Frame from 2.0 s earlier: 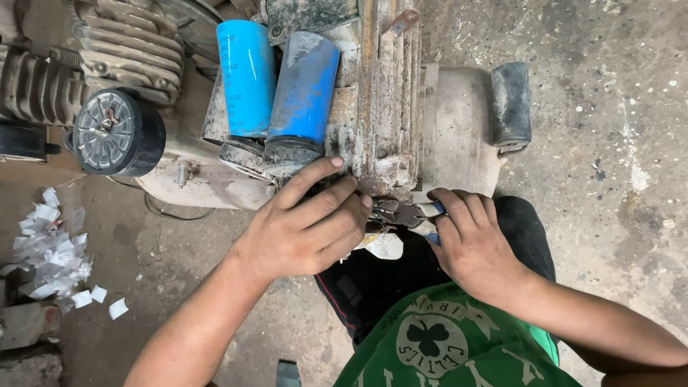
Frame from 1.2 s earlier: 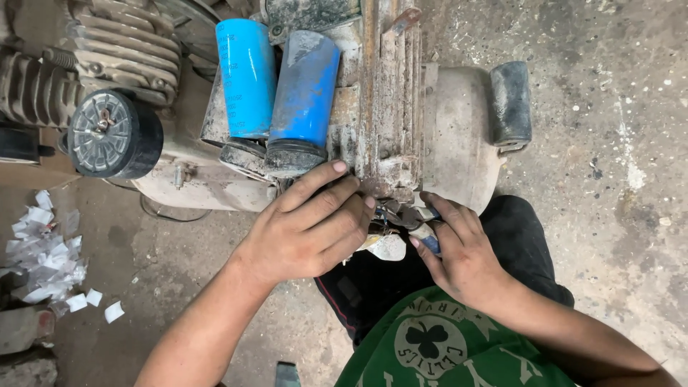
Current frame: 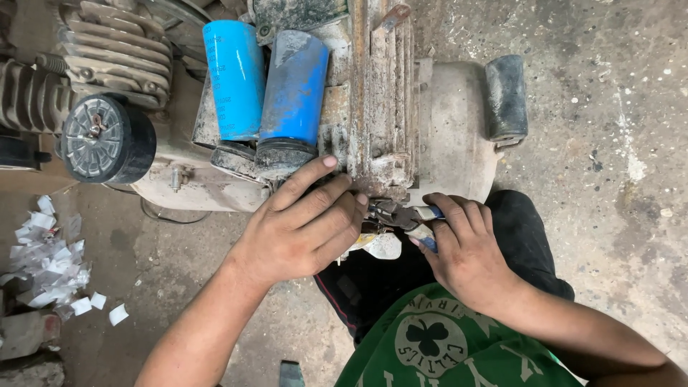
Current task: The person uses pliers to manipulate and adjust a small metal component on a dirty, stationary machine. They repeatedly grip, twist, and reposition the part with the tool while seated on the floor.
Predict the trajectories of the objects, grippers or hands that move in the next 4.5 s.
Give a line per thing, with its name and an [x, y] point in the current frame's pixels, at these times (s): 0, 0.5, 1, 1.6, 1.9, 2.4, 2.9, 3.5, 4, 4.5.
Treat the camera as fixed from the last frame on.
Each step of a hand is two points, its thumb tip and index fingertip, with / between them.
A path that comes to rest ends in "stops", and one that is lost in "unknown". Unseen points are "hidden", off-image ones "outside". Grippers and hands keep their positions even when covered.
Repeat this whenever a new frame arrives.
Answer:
blue-handled cutting pliers: [418, 221] [418, 222] [417, 219] [413, 225] [414, 237] [424, 219] [426, 215] [427, 216] [430, 221] [432, 213]
right hand: [410, 240]/[435, 228] [408, 240]/[427, 225] [408, 236]/[430, 227] [403, 241]/[424, 226] [405, 268]/[406, 265] [424, 240]/[439, 231] [430, 232]/[443, 221] [433, 232]/[455, 222] [419, 251]/[433, 236] [471, 231]/[456, 217]

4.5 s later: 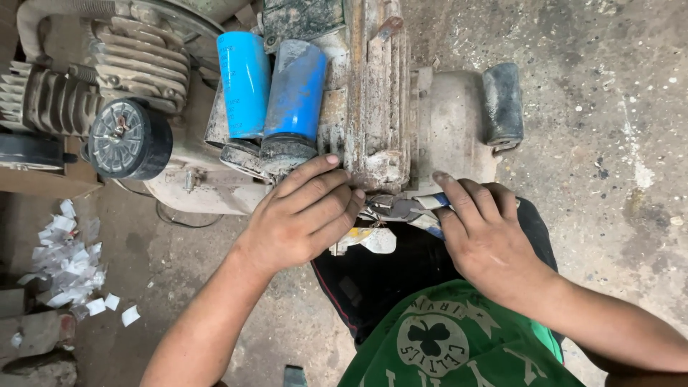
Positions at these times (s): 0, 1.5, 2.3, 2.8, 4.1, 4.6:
blue-handled cutting pliers: [426, 212] [387, 233] [385, 242] [391, 242] [388, 236] [399, 231]
right hand: [464, 229]/[448, 215] [436, 227]/[439, 215] [468, 222]/[459, 212] [457, 232]/[451, 213] [412, 236]/[437, 220] [433, 232]/[441, 213]

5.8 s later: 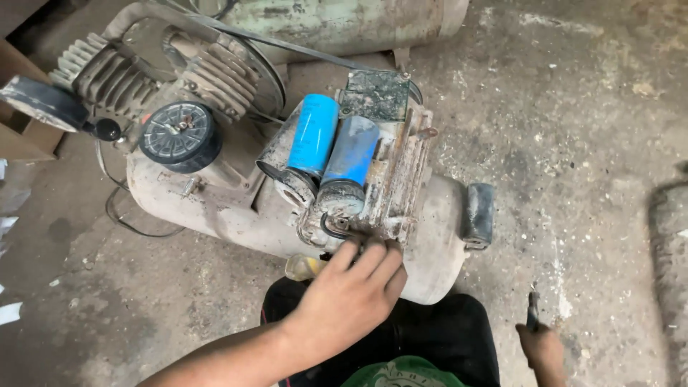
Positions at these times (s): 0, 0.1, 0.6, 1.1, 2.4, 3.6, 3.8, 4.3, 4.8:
blue-handled cutting pliers: [533, 317] [531, 328] [499, 332] stops
left hand: [388, 275]/[390, 270] [388, 272]/[388, 267] [390, 285]/[388, 250] [392, 277]/[391, 250] [386, 252]/[385, 247] [378, 258]/[372, 264] [379, 257]/[370, 262] [368, 261]/[369, 257] [371, 255]/[369, 246]
right hand: [519, 325]/[524, 336] [517, 336]/[522, 348] [523, 314]/[530, 314] [435, 293]/[431, 285] [379, 255]/[379, 252] [380, 241]/[390, 272] [381, 234]/[382, 262] [364, 254]/[387, 262] [457, 214]/[445, 205]

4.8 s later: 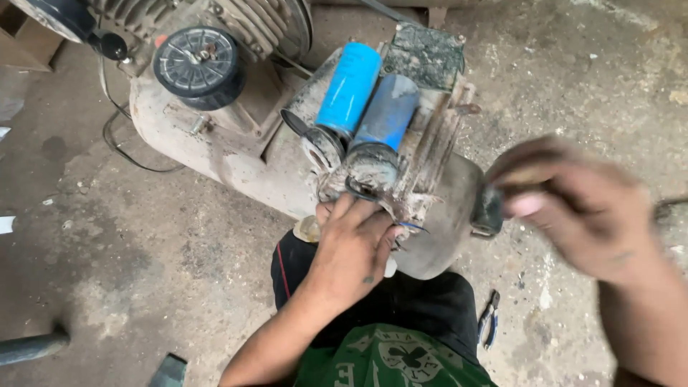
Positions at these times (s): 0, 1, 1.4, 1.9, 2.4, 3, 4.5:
thin blue wire: [410, 227] [407, 238] [416, 238] [411, 244] [412, 249] [401, 255] hidden
left hand: [397, 231]/[395, 221] [402, 257]/[394, 257] [398, 264]/[390, 256] [392, 245]/[400, 235] [400, 237]/[396, 243] [391, 235]/[392, 239] [404, 225]/[410, 227]
right hand: [515, 207]/[500, 194] [416, 249]/[413, 241] [431, 249]/[435, 243] [424, 253]/[416, 242] [417, 262]/[418, 244] [401, 262]/[400, 264] [549, 253]/[542, 252]

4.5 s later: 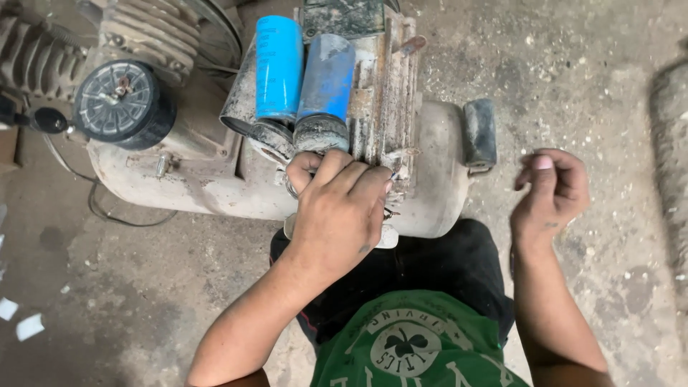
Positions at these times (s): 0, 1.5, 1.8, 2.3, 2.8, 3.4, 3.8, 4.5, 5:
blue-handled cutting pliers: hidden [560, 193] [432, 206] [432, 212] [428, 212] [433, 208] [431, 207] [435, 206] [427, 218]
left hand: [379, 181]/[386, 180] [395, 179]/[387, 178] [388, 187]/[387, 178] [386, 187]/[391, 175] [391, 188]/[394, 176] [393, 188]/[398, 175] [396, 188]/[393, 176] [393, 188]/[396, 178] [389, 187]/[392, 182]
right hand: [547, 158]/[540, 159] [544, 206]/[549, 191] [434, 229]/[437, 209] [431, 232]/[433, 212] [430, 232]/[435, 212] [438, 230]/[443, 208] [431, 232]/[440, 210] [438, 226]/[449, 206] [423, 243]/[433, 241]

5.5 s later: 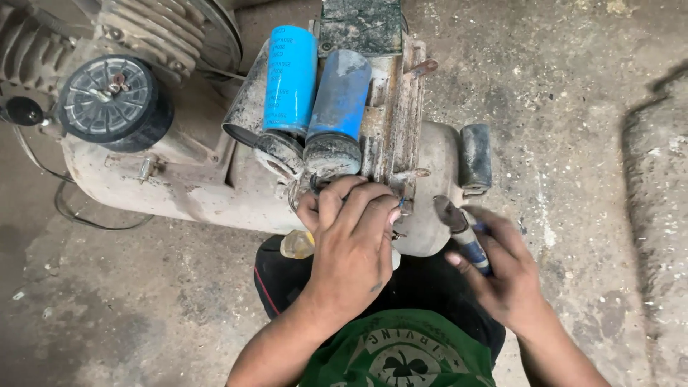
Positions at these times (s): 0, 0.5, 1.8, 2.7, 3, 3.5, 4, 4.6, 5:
blue-handled cutting pliers: [466, 233] [429, 233] [423, 230] [433, 239] [441, 233] [446, 215] [471, 208] stops
left hand: [389, 217]/[396, 203] [387, 219]/[400, 204] [387, 215]/[396, 203] [403, 219]/[398, 218] [403, 214]/[397, 196] [390, 210]/[394, 200] [386, 215]/[395, 202] [385, 217]/[395, 209] [391, 214]/[395, 206]
right hand: [448, 262]/[462, 232] [414, 263]/[426, 234] [409, 253]/[423, 229] [426, 265]/[437, 267] [452, 269]/[437, 261] [442, 220]/[455, 211] [503, 193]/[509, 189] [490, 171]/[506, 171] [488, 187]/[512, 187]

